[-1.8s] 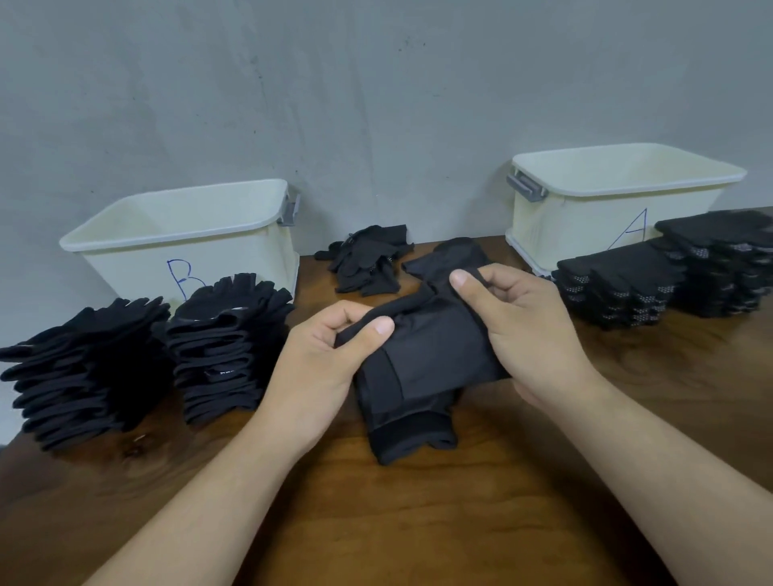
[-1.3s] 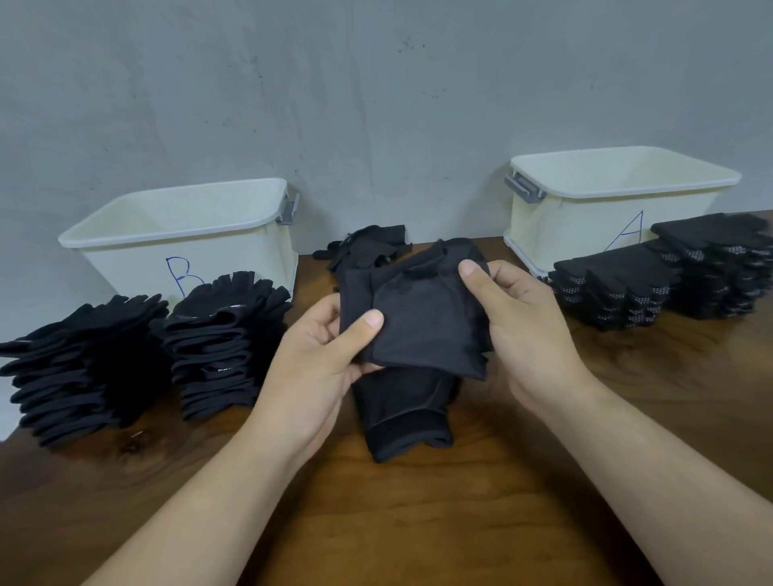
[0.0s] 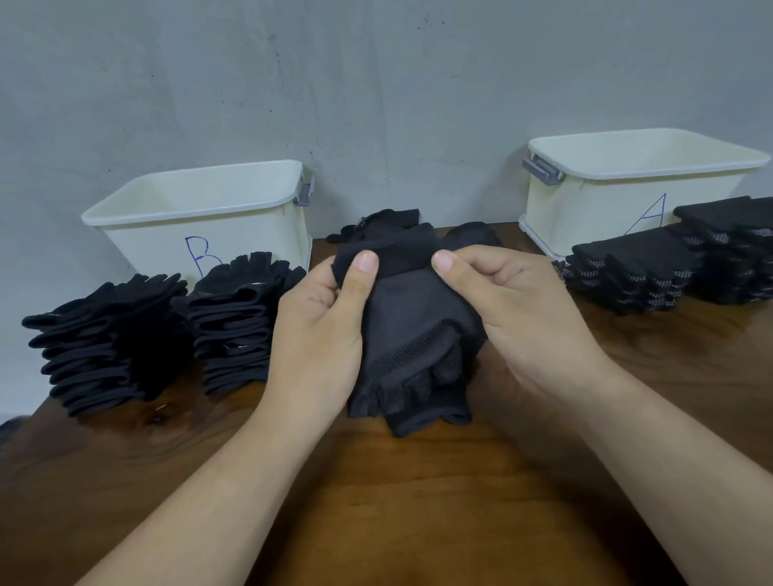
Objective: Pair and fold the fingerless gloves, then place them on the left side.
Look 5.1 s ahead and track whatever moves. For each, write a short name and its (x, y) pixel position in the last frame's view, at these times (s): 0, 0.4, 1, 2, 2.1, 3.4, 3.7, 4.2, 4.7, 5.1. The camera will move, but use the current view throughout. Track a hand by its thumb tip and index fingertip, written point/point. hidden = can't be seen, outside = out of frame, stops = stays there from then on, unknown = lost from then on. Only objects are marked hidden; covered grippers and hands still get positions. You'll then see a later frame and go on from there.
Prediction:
black fingerless glove: (408, 324) (426, 321) (422, 254) (412, 331) (411, 341) (434, 358) (424, 360) (431, 346) stops
left hand: (367, 256)/(392, 258) (427, 306)/(422, 278) (347, 282)/(367, 285) (334, 305)/(356, 287) (335, 306)/(357, 289) (440, 366)/(455, 335) (444, 367)/(444, 327) (387, 347)/(390, 318) (408, 368)/(389, 308) (407, 371)/(395, 307)
right hand: (444, 259)/(425, 269) (450, 264)/(439, 253) (442, 218)/(444, 223) (423, 328)/(417, 308) (431, 363)/(419, 335) (486, 350)/(477, 349) (453, 374)/(448, 374) (441, 375)/(426, 355) (449, 342)/(430, 339) (445, 354)/(425, 344)

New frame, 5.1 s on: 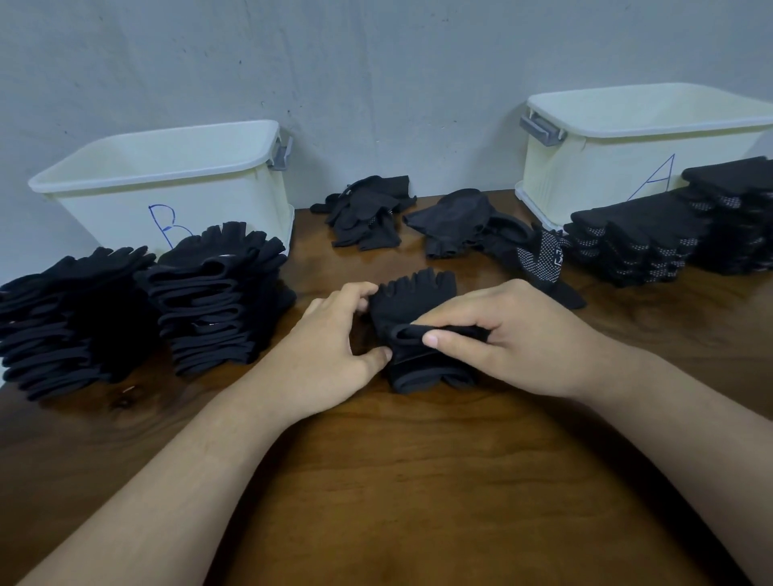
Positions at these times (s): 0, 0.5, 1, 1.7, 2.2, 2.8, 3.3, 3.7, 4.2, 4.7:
black fingerless glove: (414, 318) (423, 326) (425, 332) (428, 328) (433, 328) (428, 328) (428, 318) (427, 281) (392, 234) (218, 217)
black fingerless glove: (423, 369) (423, 369) (423, 369) (423, 369) (423, 369) (423, 369) (433, 381) (421, 341) (371, 310) (196, 249)
left hand: (392, 348)/(379, 281) (418, 333)/(421, 298) (429, 358)/(422, 303) (427, 359)/(422, 307) (428, 358)/(424, 307) (430, 360)/(422, 304) (442, 356)/(393, 252) (398, 310)/(402, 249) (338, 274)/(339, 183) (144, 234)/(161, 208)
right hand: (430, 330)/(409, 320) (440, 317)/(423, 296) (450, 354)/(420, 314) (467, 308)/(466, 306) (478, 292)/(480, 302) (439, 308)/(452, 316) (455, 281)/(464, 281) (457, 281)/(448, 232) (406, 268)/(406, 181) (216, 214)/(209, 202)

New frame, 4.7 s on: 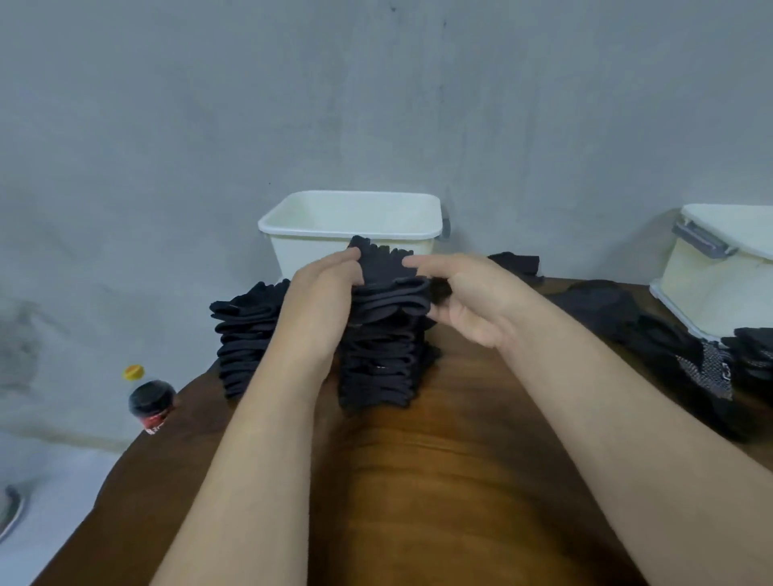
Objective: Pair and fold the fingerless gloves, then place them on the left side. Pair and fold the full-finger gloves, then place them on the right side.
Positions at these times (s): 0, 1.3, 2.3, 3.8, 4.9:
black fingerless glove: (386, 272) (367, 292) stops
black fingerless glove: (389, 302) (359, 314) stops
black full-finger glove with white dots: (513, 266) (513, 266) (513, 266) (572, 423) (599, 399)
left hand: (368, 287)/(378, 267) (464, 288)/(465, 290) (528, 383)/(519, 379) (545, 393)/(558, 383) (550, 417)/(557, 412)
right hand: (412, 276)/(402, 265) (540, 326)/(525, 322) (527, 318)/(521, 281) (561, 381)/(557, 368) (569, 392)/(557, 370)

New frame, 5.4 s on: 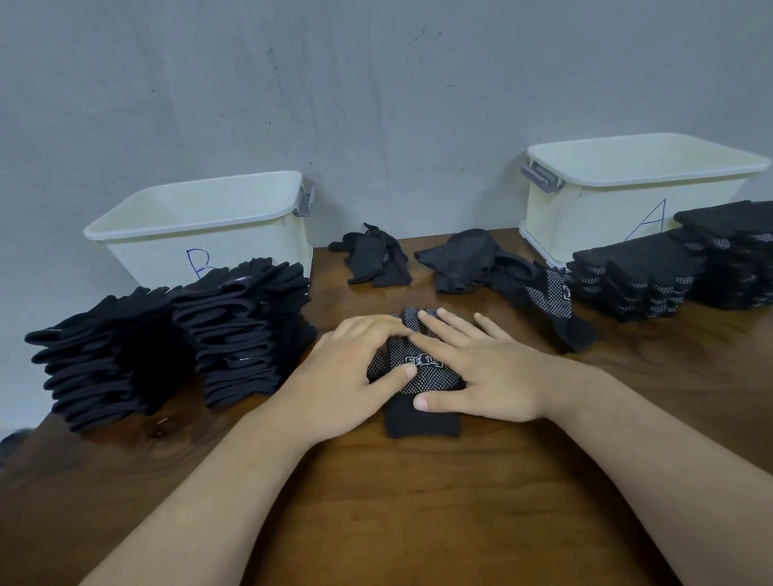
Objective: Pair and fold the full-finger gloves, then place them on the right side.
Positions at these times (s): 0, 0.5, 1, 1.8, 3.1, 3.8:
black full-finger glove with white dots: (383, 256) (383, 256) (384, 254) (420, 251) (345, 297) (416, 259)
left hand: (414, 364)/(413, 330) (417, 371)/(405, 328) (415, 368)/(407, 325) (431, 390)/(415, 357) (273, 248)/(298, 289) (425, 400)/(411, 362)
right hand: (416, 399)/(407, 326) (417, 312)/(411, 289) (421, 269)/(400, 250) (410, 189)/(414, 186) (339, 253)/(328, 237) (412, 222)/(408, 217)

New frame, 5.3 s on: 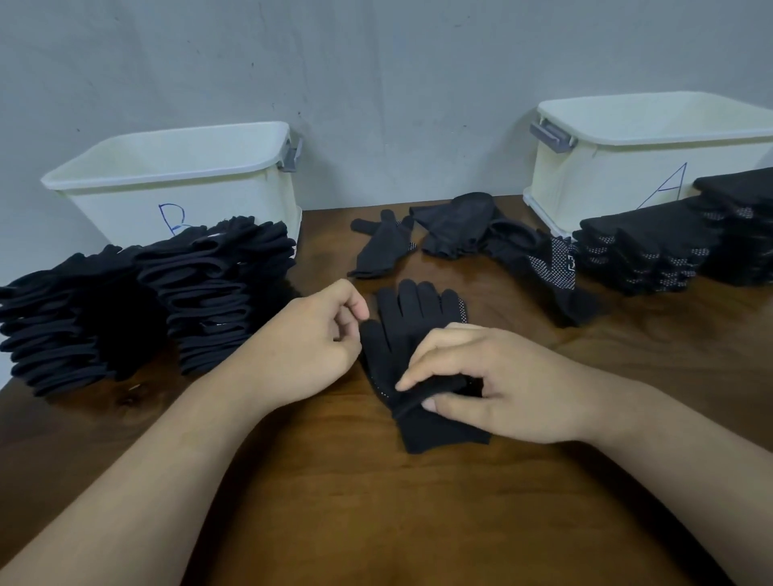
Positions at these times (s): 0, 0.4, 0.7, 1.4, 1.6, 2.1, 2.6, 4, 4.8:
black full-finger glove with white dots: (442, 426) (442, 426) (442, 426) (442, 426) (442, 426) (442, 426) (442, 426) (442, 426) (424, 390)
black full-finger glove with white dots: (417, 338) (415, 332) (414, 346) (430, 360) (433, 362) (425, 363) (428, 360) (426, 361) (419, 354)
left hand: (352, 338)/(369, 321) (367, 346)/(367, 315) (353, 342)/(362, 329) (394, 377)/(400, 381) (394, 377)/(401, 382) (359, 328)/(368, 327) (374, 325)/(372, 321) (424, 355)/(409, 297) (389, 403)/(395, 400)
right hand: (428, 398)/(400, 385) (440, 364)/(414, 362) (437, 395)/(407, 381) (473, 367)/(466, 365) (481, 372)/(479, 371) (452, 342)/(443, 330) (458, 297)/(457, 301) (426, 345)/(417, 291) (441, 426)/(440, 414)

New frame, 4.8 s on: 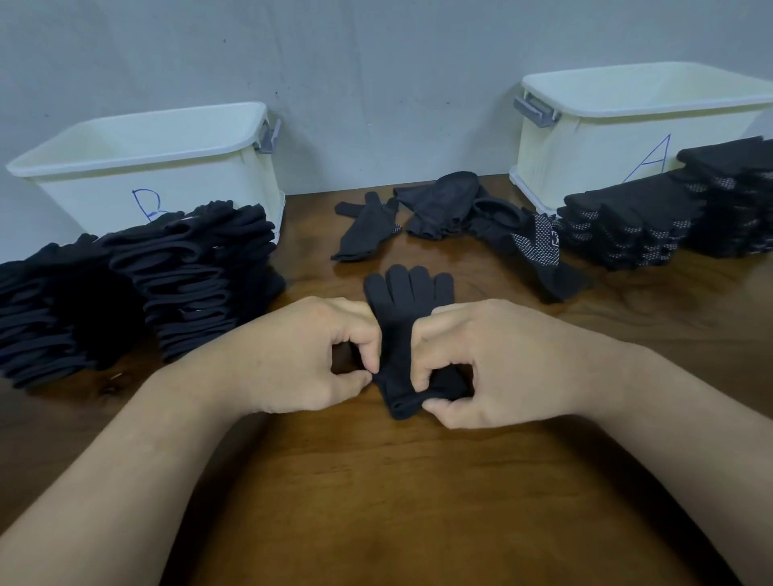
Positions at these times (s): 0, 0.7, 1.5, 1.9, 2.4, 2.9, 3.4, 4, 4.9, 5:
black full-finger glove with white dots: (406, 369) (422, 316) (414, 319) (418, 326) (424, 328) (416, 324) (419, 295) (579, 190) (643, 202) (643, 202)
black full-finger glove with white dots: (402, 335) (411, 284) (414, 334) (418, 338) (423, 318) (416, 302) (419, 275) (564, 177) (634, 190) (634, 190)
left hand: (372, 383)/(376, 379) (418, 329)/(431, 295) (407, 316)/(381, 270) (396, 314)/(406, 281) (416, 328)/(413, 320) (365, 241)/(383, 240) (367, 267)/(390, 252) (511, 172)/(535, 159) (601, 171)/(606, 188) (604, 171)/(594, 189)
right hand: (423, 403)/(421, 391) (427, 351)/(410, 310) (428, 306)/(455, 319) (434, 312)/(409, 289) (413, 344)/(405, 315) (427, 279)/(411, 277) (443, 259)/(445, 202) (595, 173)/(601, 144) (688, 180)/(694, 162) (688, 181)/(694, 168)

